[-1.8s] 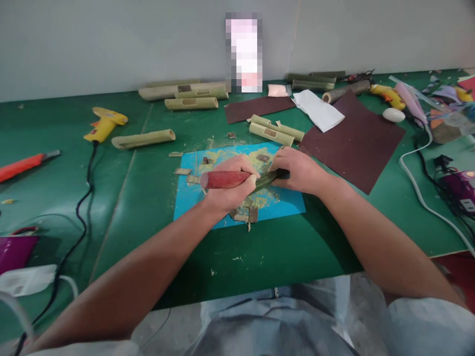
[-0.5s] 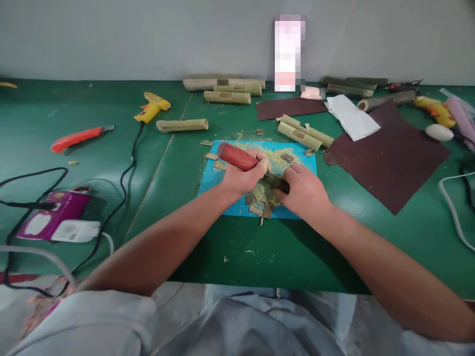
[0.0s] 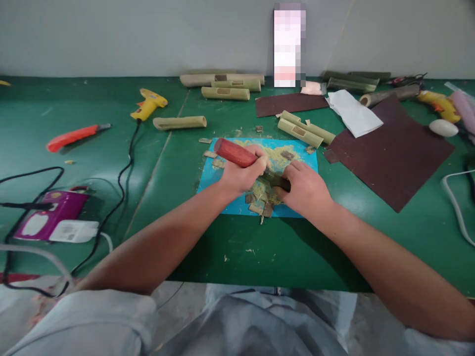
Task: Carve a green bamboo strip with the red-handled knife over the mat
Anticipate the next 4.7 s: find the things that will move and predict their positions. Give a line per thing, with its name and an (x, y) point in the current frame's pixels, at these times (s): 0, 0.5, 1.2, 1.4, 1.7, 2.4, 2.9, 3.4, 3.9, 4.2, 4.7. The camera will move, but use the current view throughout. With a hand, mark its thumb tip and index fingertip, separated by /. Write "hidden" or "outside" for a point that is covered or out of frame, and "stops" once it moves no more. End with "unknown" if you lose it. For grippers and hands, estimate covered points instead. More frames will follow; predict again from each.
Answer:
red-handled carving knife: (240, 155) (242, 155) (241, 154) (241, 153) (241, 154) (246, 154) (254, 150) (261, 142) (257, 142) (218, 125) (207, 151)
dark green bamboo piece: (272, 178) (272, 178) (272, 178) (272, 178) (272, 178) (274, 176) (276, 173) (278, 171) (276, 172) (263, 170) (267, 168)
left hand: (263, 159)/(264, 168) (264, 160)/(264, 169) (264, 161)/(265, 168) (263, 160)/(264, 167) (264, 160)/(264, 168) (269, 158)/(268, 166) (273, 154)/(267, 162) (276, 152)/(272, 155) (274, 150)/(271, 154) (252, 125)/(249, 139) (239, 134)/(242, 147)
right hand: (280, 186)/(283, 184) (279, 186)/(283, 184) (279, 185)/(283, 184) (279, 186)/(283, 183) (279, 186)/(283, 183) (277, 182)/(283, 180) (277, 179)/(282, 179) (279, 176)/(282, 176) (279, 177)/(280, 175) (278, 181)/(280, 176) (287, 173)/(281, 166)

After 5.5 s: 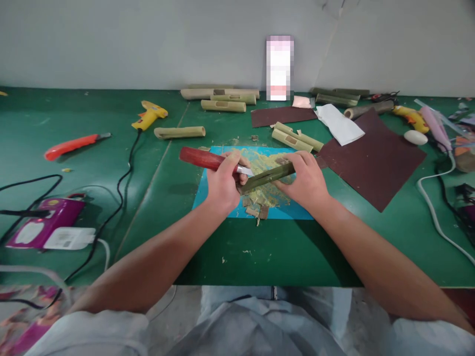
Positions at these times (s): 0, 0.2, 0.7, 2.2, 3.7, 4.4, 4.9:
red-handled carving knife: (214, 162) (213, 162) (210, 159) (228, 170) (246, 181) (244, 183) (239, 182)
dark green bamboo piece: (269, 176) (268, 176) (269, 171) (270, 181) (273, 187) stops
left hand: (241, 150)/(240, 165) (237, 147)/(238, 163) (233, 147)/(235, 161) (252, 164)/(256, 171) (271, 184)/(272, 185) (268, 184)/(267, 189) (266, 183)/(261, 188)
right hand: (275, 178)/(280, 161) (276, 178)/(283, 157) (289, 164)/(289, 155) (280, 178)/(287, 168) (281, 188)/(280, 185) stops

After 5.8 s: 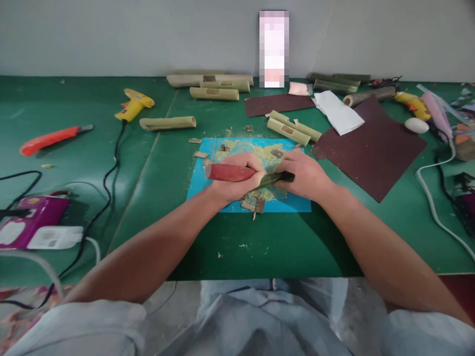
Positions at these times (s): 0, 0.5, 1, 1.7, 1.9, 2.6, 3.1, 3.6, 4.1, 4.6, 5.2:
red-handled carving knife: (235, 173) (230, 170) (225, 168) (230, 162) (231, 162) (230, 162) (232, 165) (252, 138) (257, 134) (260, 126) (237, 132)
dark green bamboo piece: (269, 179) (267, 180) (263, 179) (265, 173) (265, 172) (265, 172) (265, 173) (268, 172) (267, 169) (269, 166) (259, 170)
left hand: (263, 174)/(260, 180) (260, 170)/(258, 175) (255, 162)/(256, 167) (254, 155)/(255, 164) (255, 155)/(255, 163) (253, 157)/(254, 162) (256, 159)/(256, 166) (266, 144)/(260, 153) (273, 135)/(265, 148) (276, 135)/(264, 146) (259, 126)/(250, 148)
right hand: (277, 180)/(277, 177) (276, 180)/(277, 177) (275, 180)/(275, 176) (269, 182)/(276, 181) (269, 182)/(275, 181) (269, 182)/(275, 180) (269, 182)/(275, 179) (269, 176)/(273, 173) (267, 175)/(271, 171) (267, 173)/(271, 172) (272, 175)/(271, 171)

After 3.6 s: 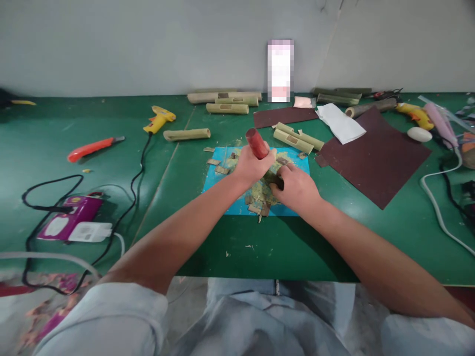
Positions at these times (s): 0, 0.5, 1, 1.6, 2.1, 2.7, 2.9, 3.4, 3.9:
red-handled carving knife: (259, 147) (264, 143) (267, 137) (246, 143) (235, 167) (240, 164) (242, 166) (244, 161) (245, 161)
dark green bamboo piece: (273, 178) (273, 176) (275, 173) (265, 176) (264, 184) stops
left hand: (272, 152)/(267, 160) (279, 144)/(271, 156) (281, 144)/(270, 154) (266, 137)/(257, 156) (260, 162)/(252, 174) (261, 161)/(253, 174) (262, 163)/(255, 173) stops
right hand: (274, 182)/(278, 179) (273, 181)/(277, 177) (272, 179)/(277, 178) (277, 181)/(277, 177) (272, 188)/(269, 184) (268, 190)/(271, 189) (268, 188)/(272, 188) (264, 187)/(271, 188) (264, 187)/(268, 186)

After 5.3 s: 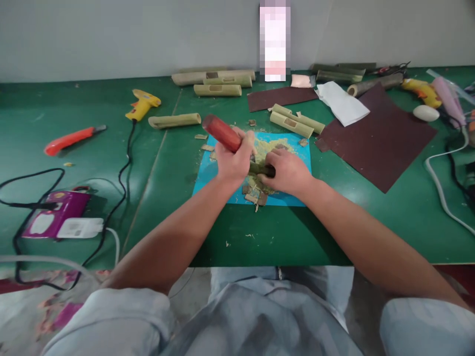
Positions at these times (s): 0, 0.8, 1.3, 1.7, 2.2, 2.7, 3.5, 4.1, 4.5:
red-handled carving knife: (228, 138) (237, 144) (237, 142) (240, 143) (239, 134) (223, 140) (204, 146) (177, 142) (224, 149)
left hand: (256, 130)/(250, 151) (260, 137)/(254, 152) (260, 137)/(253, 152) (263, 140)/(254, 152) (259, 142)/(250, 153) (249, 131)/(246, 149) (229, 127)/(239, 144) (196, 119)/(212, 139) (252, 139)/(255, 154)
right hand: (262, 174)/(267, 170) (263, 174)/(267, 169) (263, 173)/(267, 170) (263, 171)/(268, 169) (262, 172)/(266, 170) (262, 171)/(271, 170) (274, 165)/(262, 154) (268, 170)/(269, 166) (267, 171)/(273, 171)

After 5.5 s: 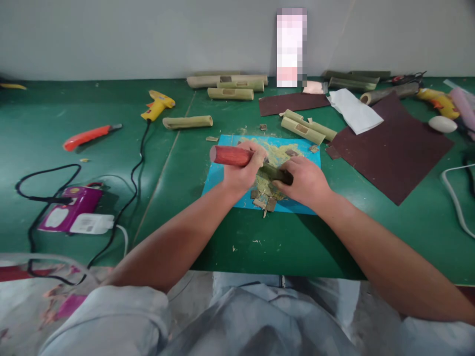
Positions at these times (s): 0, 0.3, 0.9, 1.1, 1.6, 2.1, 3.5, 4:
red-handled carving knife: (237, 156) (250, 157) (252, 154) (254, 154) (271, 140) (273, 134) (262, 137) (271, 139)
dark green bamboo piece: (272, 172) (276, 173) (277, 171) (278, 171) (282, 169) stops
left hand: (265, 148)/(264, 160) (275, 152)/(269, 166) (276, 150)/(269, 164) (277, 151)/(270, 163) (282, 146)/(275, 153) (285, 141)/(275, 150) (283, 134)/(276, 151) (291, 138)/(277, 151)
right hand: (277, 180)/(281, 177) (277, 179)/(284, 179) (279, 177)/(282, 175) (278, 177)/(282, 176) (278, 173)/(283, 175) (276, 172)/(278, 175) (279, 174)/(281, 173) (280, 171)/(283, 169)

